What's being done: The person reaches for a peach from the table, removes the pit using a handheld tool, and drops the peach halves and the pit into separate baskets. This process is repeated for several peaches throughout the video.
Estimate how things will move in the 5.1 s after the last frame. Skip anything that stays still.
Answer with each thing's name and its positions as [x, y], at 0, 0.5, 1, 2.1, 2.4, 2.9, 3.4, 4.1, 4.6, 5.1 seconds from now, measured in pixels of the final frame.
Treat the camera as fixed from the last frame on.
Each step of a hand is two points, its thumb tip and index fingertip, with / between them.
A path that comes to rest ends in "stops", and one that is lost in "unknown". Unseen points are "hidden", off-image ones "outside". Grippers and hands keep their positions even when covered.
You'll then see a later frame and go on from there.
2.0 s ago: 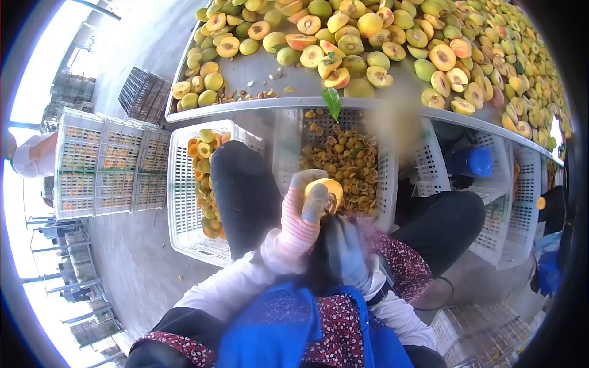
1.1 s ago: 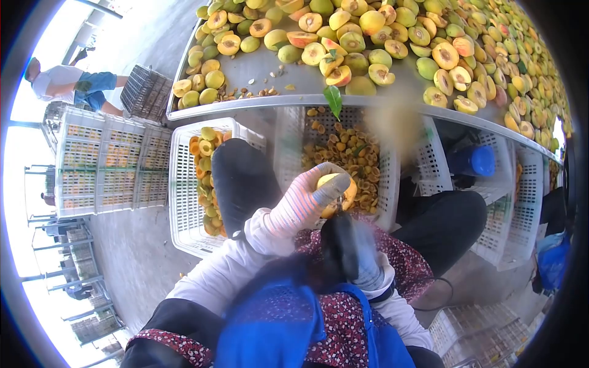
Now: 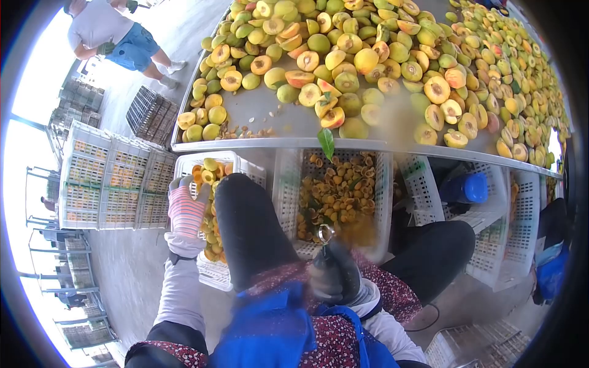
metal pitting tool: [326, 236] [338, 215] [330, 212] [323, 242] [326, 240] [324, 244] [325, 249] [313, 250] [323, 245] [341, 222]
yellow peach half: [310, 95] [311, 88] [327, 202] [320, 230] [321, 231] [317, 230] [330, 232] [315, 235] [302, 222] hidden
left hand: [201, 188]/[193, 183] [335, 109]/[318, 95] [320, 193]/[328, 187] [323, 215]/[330, 217] [317, 219]/[325, 215] [320, 222]/[323, 216] [335, 222]/[343, 221] [322, 223]/[331, 226] [295, 206]/[309, 212] [270, 149]/[262, 135]
right hand: [336, 243]/[324, 264] [339, 227]/[327, 242] [329, 236]/[335, 222] [322, 265]/[323, 248] [318, 265]/[323, 249] [316, 267]/[319, 249] [332, 262]/[314, 271] [323, 251]/[311, 273] [335, 250]/[322, 272] [345, 232]/[332, 243]

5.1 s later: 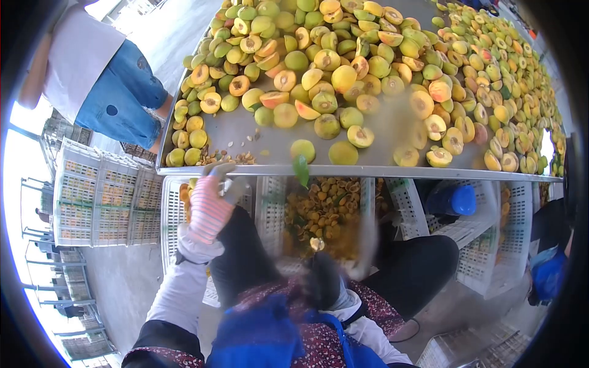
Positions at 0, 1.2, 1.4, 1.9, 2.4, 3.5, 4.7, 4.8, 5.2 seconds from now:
metal pitting tool: [318, 247] [324, 234] [298, 249] [303, 260] [301, 267] [304, 251] [297, 243] [288, 245] [275, 263]
large yellow peach half: hidden [291, 229] [289, 242] [297, 251] [300, 254] hidden hidden hidden hidden
yellow peach half: hidden hidden hidden hidden hidden hidden [279, 243] [273, 245] [229, 281]
left hand: [243, 183]/[234, 169] [288, 227]/[293, 208] [281, 235]/[288, 220] [297, 249]/[300, 234] [305, 251]/[308, 239] [236, 197]/[224, 183] [269, 256]/[285, 220] [270, 263]/[275, 225] [239, 293]/[228, 266]
right hand: [322, 257]/[309, 268] [322, 248]/[309, 260] [296, 269]/[301, 257] [303, 282]/[301, 264] [291, 284]/[287, 285] [313, 256]/[302, 275] [298, 265]/[295, 260] [287, 263]/[282, 263] [267, 272]/[261, 258]

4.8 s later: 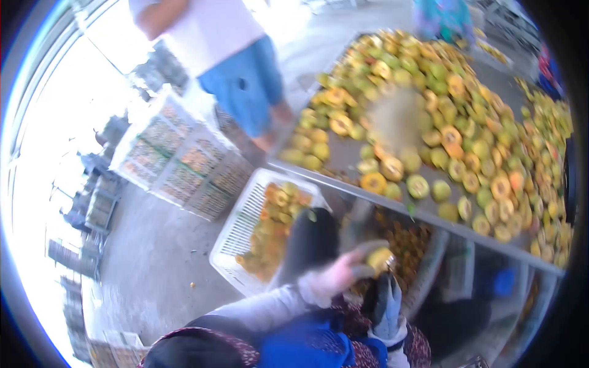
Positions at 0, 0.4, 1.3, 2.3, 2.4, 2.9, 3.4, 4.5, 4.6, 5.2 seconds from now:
metal pitting tool: [389, 264] [374, 275] [338, 299] [363, 282] [364, 281] [360, 287] [359, 288] [362, 297] [364, 297] [385, 274]
yellow peach half: [379, 260] [329, 279] [315, 303] [363, 275] [364, 273] [362, 274] [360, 278] [369, 285] [370, 285] hidden
left hand: [373, 274]/[385, 245] [334, 291]/[335, 265] [314, 300]/[327, 288] [362, 264]/[372, 262] [362, 264]/[371, 261] [365, 265]/[371, 264] [366, 269]/[373, 273] [375, 275]/[382, 281] [371, 269]/[382, 276] [367, 188]/[354, 171]
right hand: [383, 278]/[376, 279] [350, 285]/[350, 271] [322, 311]/[324, 299] [358, 301]/[364, 291] [358, 299]/[364, 288] [352, 308]/[360, 294] [354, 301]/[361, 290] [371, 296]/[357, 311] [375, 296]/[360, 311] [388, 281]/[375, 292]

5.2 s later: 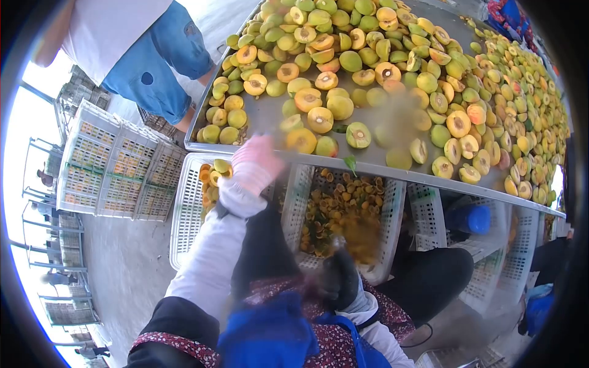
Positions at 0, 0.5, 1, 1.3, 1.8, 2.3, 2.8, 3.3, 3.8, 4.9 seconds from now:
metal pitting tool: [338, 244] [368, 223] [321, 247] [321, 262] [323, 273] [331, 247] [350, 233] [356, 234] [356, 230] [317, 249]
orange-yellow peach half: [300, 141] [326, 190] [318, 240] [319, 250] [328, 258] hidden hidden hidden hidden hidden
yellow-green peach half: hidden [294, 124] [294, 124] [294, 124] [294, 124] [294, 124] [302, 133] [251, 126] stops
pale yellow peach half: [320, 120] [320, 120] [320, 120] [320, 120] [320, 120] [320, 120] [320, 120] [320, 120] hidden [315, 240]
left hand: [291, 151]/[272, 135] [329, 189]/[328, 173] [310, 228]/[323, 226] [318, 240]/[327, 241] [326, 244]/[338, 249] [225, 186]/[211, 173] [303, 136]/[296, 121] [257, 129]/[252, 117] [337, 135]/[344, 117] [302, 236]/[318, 229]
right hand: [343, 251]/[331, 267] [355, 239]/[346, 244] [322, 264]/[330, 256] [318, 274]/[322, 266] [334, 269]/[320, 289] [342, 255]/[327, 270] [357, 239]/[341, 252] [362, 239]/[351, 254] [360, 234]/[350, 244] [315, 274]/[318, 259]

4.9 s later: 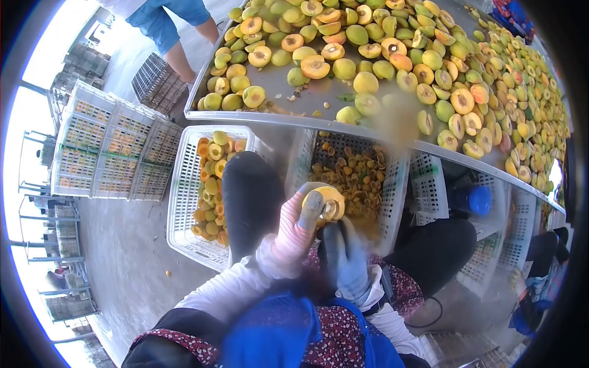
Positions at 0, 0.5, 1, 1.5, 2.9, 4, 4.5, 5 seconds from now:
metal pitting tool: [329, 213] [331, 225] [335, 228] [331, 235] [350, 216] hidden [337, 220] [332, 227]
pale yellow peach half: [326, 204] [326, 216] [330, 216] [333, 222] hidden hidden hidden hidden
yellow-green peach half: hidden hidden hidden hidden hidden [371, 116] [330, 209] [330, 218]
left hand: [317, 195]/[331, 190] [328, 205]/[334, 207] [334, 208]/[337, 209] [339, 213]/[341, 216] [217, 125]/[209, 119] [377, 124]/[370, 100] [315, 191]/[336, 186] [326, 208]/[333, 199]
right hand: [327, 240]/[332, 223] [327, 249]/[331, 233] [331, 249]/[336, 236] [322, 263]/[323, 247] [355, 228]/[347, 244] [367, 214]/[350, 228] [339, 241]/[339, 231] [326, 253]/[334, 236]

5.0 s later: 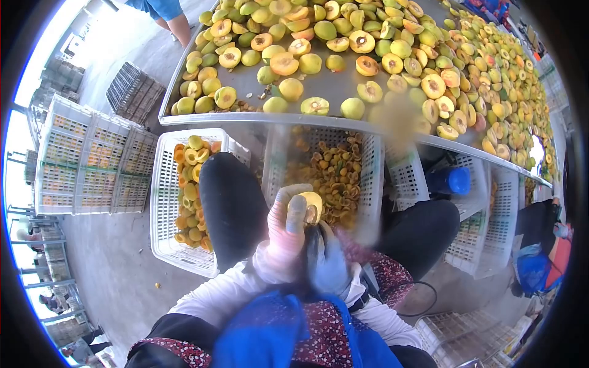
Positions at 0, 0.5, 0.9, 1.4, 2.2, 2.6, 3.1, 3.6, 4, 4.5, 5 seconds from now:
metal pitting tool: [311, 218] [317, 223] [318, 228] [336, 215] [346, 193] [368, 173] [317, 213] [318, 222] [323, 221] [319, 229] [323, 225]
yellow-green peach half: [307, 208] [318, 210] [325, 210] [294, 199] hidden hidden hidden hidden hidden hidden hidden
green peach half: [315, 107] [315, 107] [315, 107] [315, 107] [335, 100] [345, 175] [312, 200] [313, 212] [316, 213] stops
left hand: [303, 198]/[309, 189] [324, 199]/[329, 198] [326, 200]/[336, 201] [283, 180]/[298, 186] [340, 120]/[331, 96] [347, 185]/[345, 158] [302, 189]/[315, 188] [311, 200]/[318, 202] [315, 204]/[318, 199] [322, 205]/[324, 209] [326, 201]/[325, 205]
right hand: [308, 244]/[314, 226] [321, 228]/[308, 248] [330, 227]/[317, 247] [346, 219]/[333, 240] [352, 201]/[335, 212] [350, 188]/[340, 188] [321, 229]/[328, 220] [317, 243]/[322, 226] [317, 244]/[321, 229] [316, 253]/[317, 234] [321, 236]/[315, 245]

